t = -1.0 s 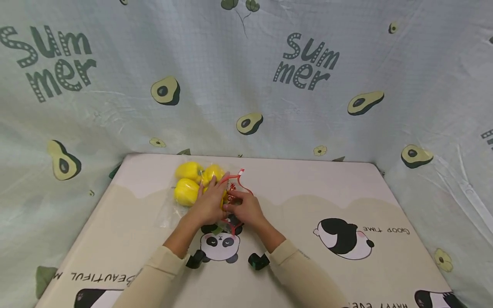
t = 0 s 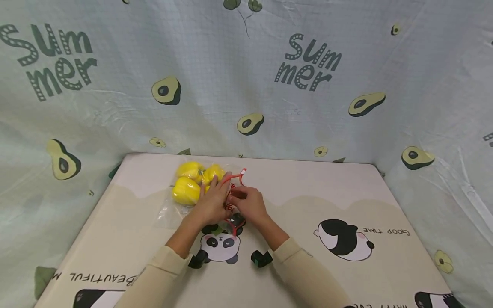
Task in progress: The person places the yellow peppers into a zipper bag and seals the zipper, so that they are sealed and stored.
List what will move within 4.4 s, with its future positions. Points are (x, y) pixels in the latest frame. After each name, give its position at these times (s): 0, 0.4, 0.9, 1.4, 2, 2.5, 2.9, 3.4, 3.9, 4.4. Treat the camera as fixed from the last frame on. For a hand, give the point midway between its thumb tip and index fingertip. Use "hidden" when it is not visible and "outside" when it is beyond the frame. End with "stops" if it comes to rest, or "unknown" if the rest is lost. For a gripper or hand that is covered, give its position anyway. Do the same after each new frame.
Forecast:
left hand: (229, 196) (237, 196) (235, 170) (242, 160) (240, 165) (238, 164) (238, 163) stops
right hand: (227, 193) (244, 177) (249, 167) (243, 165) (240, 167) (240, 167) (240, 167) stops

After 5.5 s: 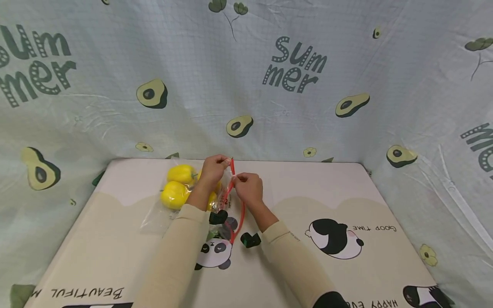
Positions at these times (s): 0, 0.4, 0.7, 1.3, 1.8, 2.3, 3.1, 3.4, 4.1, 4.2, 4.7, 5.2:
left hand: (227, 160) (227, 160) (226, 159) (224, 157) (223, 156) (221, 155) (218, 154) stops
right hand: (230, 178) (230, 179) (230, 181) (230, 184) (230, 185) (231, 187) (233, 190) (234, 191) (236, 196) (236, 196) (236, 199) (236, 203)

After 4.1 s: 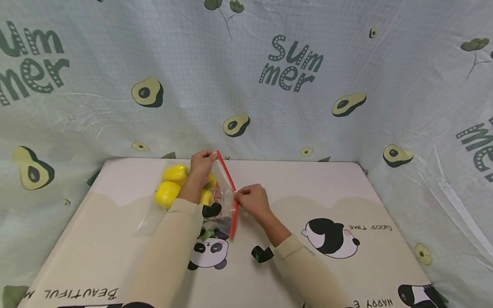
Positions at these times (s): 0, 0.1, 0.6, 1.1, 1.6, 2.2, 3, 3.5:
right hand: (232, 195) (232, 195) (232, 199) (233, 202) (234, 207) (236, 212) (236, 218) (236, 222)

